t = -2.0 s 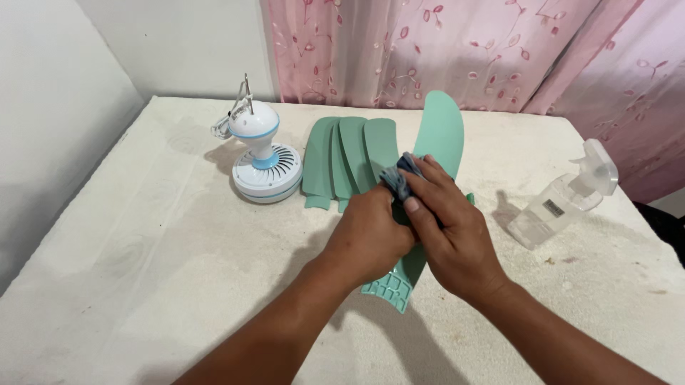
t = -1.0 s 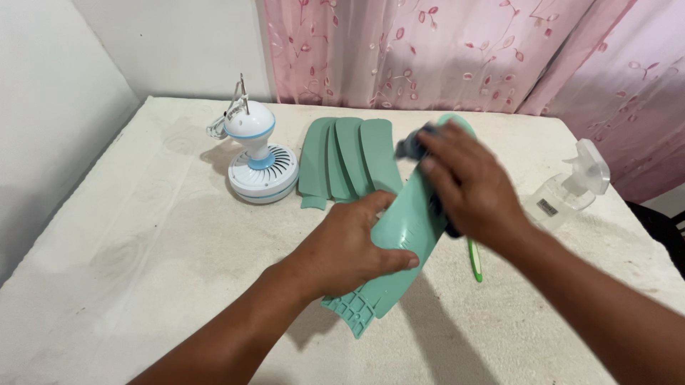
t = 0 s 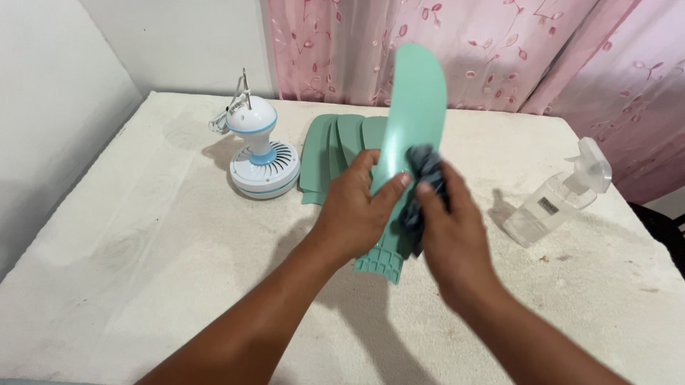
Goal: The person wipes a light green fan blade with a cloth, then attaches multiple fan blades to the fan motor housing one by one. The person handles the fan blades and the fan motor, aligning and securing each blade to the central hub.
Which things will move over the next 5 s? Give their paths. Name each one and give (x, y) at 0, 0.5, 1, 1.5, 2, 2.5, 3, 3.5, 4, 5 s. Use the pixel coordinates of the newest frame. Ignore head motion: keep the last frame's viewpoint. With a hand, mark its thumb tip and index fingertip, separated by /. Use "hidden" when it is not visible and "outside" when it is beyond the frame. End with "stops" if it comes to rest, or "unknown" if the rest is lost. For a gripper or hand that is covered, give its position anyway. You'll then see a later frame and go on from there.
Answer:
light green fan blade: (407, 160) (412, 171) (397, 160) (403, 141) (412, 150) (443, 171) (422, 170) (412, 165) (442, 197) (452, 190)
dark blue cloth: (422, 187) (446, 193) (452, 210) (445, 197) (475, 212) (449, 230) (454, 236) (431, 189) (466, 153) (482, 133)
left hand: (406, 176)/(395, 166) (411, 175)/(409, 174) (412, 190)/(416, 195) (419, 175)/(439, 178) (422, 182)/(435, 183) (437, 191)/(417, 188) (423, 189)/(424, 206) (414, 198)/(408, 196) (436, 204)/(440, 239) (440, 200)/(427, 235)
right hand: (427, 191)/(437, 173) (439, 190)/(436, 183) (463, 195)/(444, 207) (437, 208)/(440, 197) (495, 189)/(470, 205) (460, 194)/(440, 209) (465, 196)/(447, 235) (436, 209)/(437, 182) (468, 151)/(472, 135) (483, 140)/(491, 115)

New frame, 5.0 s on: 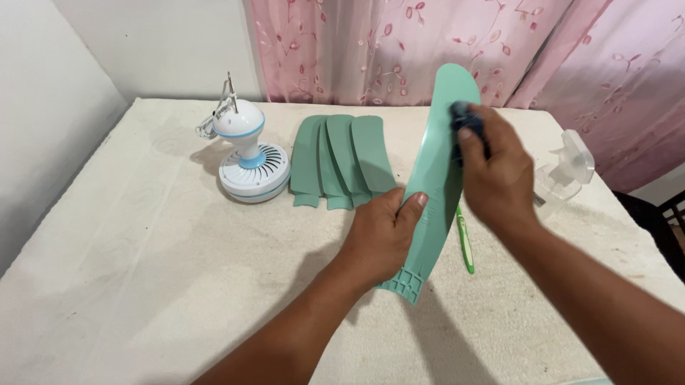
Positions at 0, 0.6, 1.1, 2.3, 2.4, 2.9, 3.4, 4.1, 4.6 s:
light green fan blade: (437, 184) (440, 191) (405, 158) (384, 115) (388, 110) (374, 116) (441, 141) (413, 165) (404, 157)
dark blue cloth: (464, 126) (467, 98) (438, 182) (434, 193) (437, 193) (438, 184) (449, 197) (463, 213) (394, 203)
left hand: (426, 194)/(415, 229) (427, 206)/(410, 238) (390, 169)/(392, 205) (376, 126)/(392, 143) (382, 126)/(402, 138) (362, 129)/(407, 148) (433, 168)/(427, 169) (407, 180)/(392, 170) (367, 151)/(404, 175)
right hand: (466, 133)/(472, 108) (474, 95)/(477, 69) (449, 172)/(430, 178) (414, 190)/(417, 201) (421, 191)/(421, 210) (443, 177)/(451, 158) (460, 160)/(450, 154) (483, 170)/(466, 191) (398, 229)/(392, 179)

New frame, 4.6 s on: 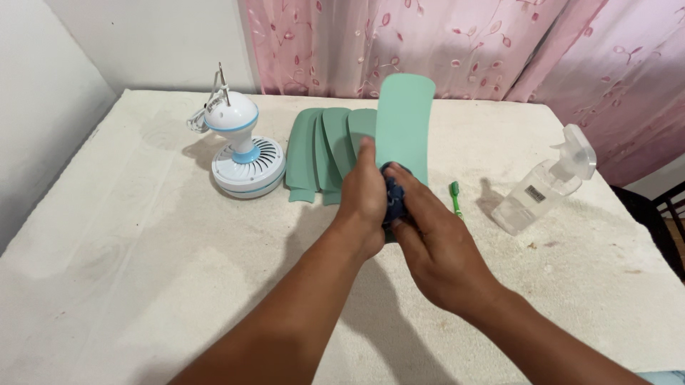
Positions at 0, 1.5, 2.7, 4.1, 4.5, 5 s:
light green fan blade: (405, 150) (415, 193) (430, 161) (380, 115) (441, 150) (437, 150)
dark blue cloth: (393, 198) (474, 121) (401, 181) (432, 217) (461, 203) (462, 198)
left hand: (366, 143)/(403, 168) (390, 194)/(392, 189) (386, 189)/(390, 186) (365, 146)/(375, 139) (411, 165)/(420, 167) (424, 175)/(436, 191)
right hand: (397, 225)/(392, 173) (481, 135)/(474, 108) (419, 210)/(395, 184) (441, 232)/(434, 205) (432, 186)/(418, 201) (438, 187)/(427, 211)

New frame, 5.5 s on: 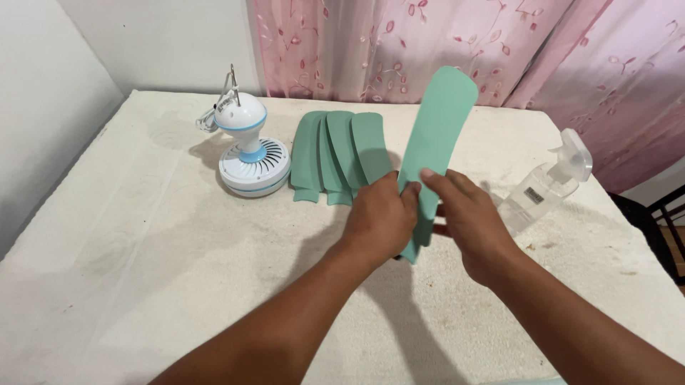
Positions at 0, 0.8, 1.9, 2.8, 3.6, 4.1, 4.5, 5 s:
light green fan blade: (431, 155) (468, 141) (479, 109) (487, 113) (420, 132) (412, 161) (406, 147) (391, 152)
dark blue cloth: (435, 196) (393, 198) (382, 197) (386, 209) (403, 200) (379, 177) (352, 195) (322, 215)
left hand: (418, 180)/(407, 197) (421, 219)/(391, 174) (376, 150)/(378, 178) (388, 168)/(387, 181) (419, 213)/(403, 183) (392, 175)/(377, 164) (349, 178)/(346, 181) (310, 196)/(284, 194)
right hand: (428, 174)/(425, 178) (451, 160)/(431, 159) (443, 153)/(413, 139) (455, 140)/(434, 140) (414, 169)/(418, 168) (408, 186)/(404, 204) (415, 178)/(415, 177) (401, 176)/(404, 173)

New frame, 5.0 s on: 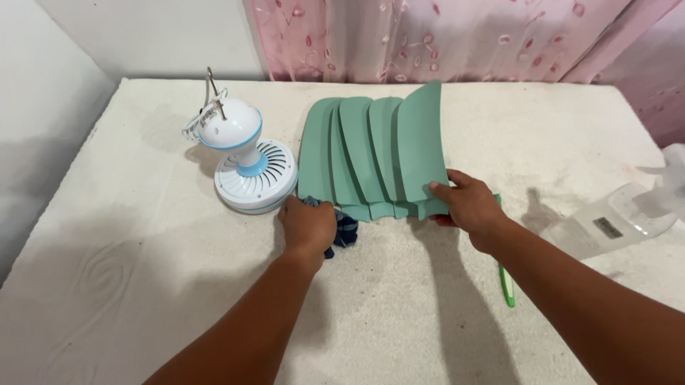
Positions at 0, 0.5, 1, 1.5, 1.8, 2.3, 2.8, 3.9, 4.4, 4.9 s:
light green fan blade: (422, 152) (409, 168) (405, 168) (417, 178) (434, 178) (491, 190) stops
light green fan blade: (315, 155) (323, 152) (361, 155) (375, 161) (398, 159) (456, 166) (453, 177) (562, 114) (518, 126) (496, 95)
stack of green fan blades: (367, 156) (364, 156) (376, 151) (392, 151) (418, 147) (482, 150) (511, 191) stops
dark blue cloth: (339, 228) (343, 224) (363, 222) (378, 232) (392, 237) (446, 246) (452, 252) (492, 237) (459, 251) (362, 233)
left hand: (324, 208)/(297, 202) (334, 195)/(317, 192) (362, 198)/(357, 193) (381, 206)/(382, 208) (392, 211)/(394, 214) (451, 213)/(446, 214) (437, 214)/(429, 207) (447, 186)/(440, 187) (428, 186)/(428, 191) (364, 175)/(380, 174)
right hand: (433, 184)/(436, 177) (424, 208)/(431, 193) (415, 202)/(412, 207) (424, 215)/(418, 221) (439, 225)/(434, 224) (494, 233)/(486, 232) (500, 230)/(529, 215) (488, 180)/(460, 180) (469, 175)/(449, 182) (423, 175)/(402, 176)

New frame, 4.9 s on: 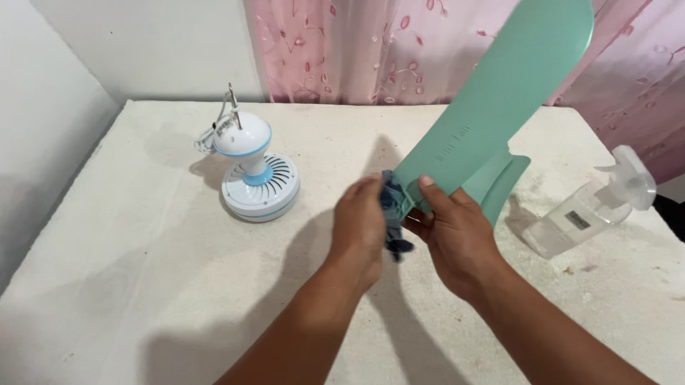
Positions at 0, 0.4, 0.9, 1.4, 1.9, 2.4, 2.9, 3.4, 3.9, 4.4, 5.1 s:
light green fan blade: (487, 107) (470, 120) (472, 126) (459, 157) (385, 174) (362, 181) (390, 165) (402, 162) (387, 172) (389, 163) (424, 115)
dark blue cloth: (393, 214) (364, 221) (340, 210) (353, 265) stops
white and blue fan motor: (255, 169) (255, 169) (255, 169) (255, 169) (258, 170) (254, 175) (275, 162) (312, 190) (306, 195) (312, 186) (307, 188)
left hand: (372, 181)/(384, 182) (387, 185)/(389, 190) (361, 195)/(354, 218) (366, 216)/(365, 221) (285, 176)/(244, 169) (272, 176)/(245, 166) (288, 155)/(279, 156) (316, 179)/(329, 196) (309, 184)/(314, 198) (332, 182)/(305, 188) (319, 208)/(304, 165)
right hand: (427, 177)/(407, 181) (412, 184)/(395, 189) (415, 194)/(401, 204) (416, 199)/(408, 206) (360, 204)/(363, 205) (342, 217)/(354, 208) (368, 204)/(375, 198) (382, 200)/(388, 196) (368, 208)/(377, 202) (373, 203)/(377, 197) (399, 169)/(402, 150)

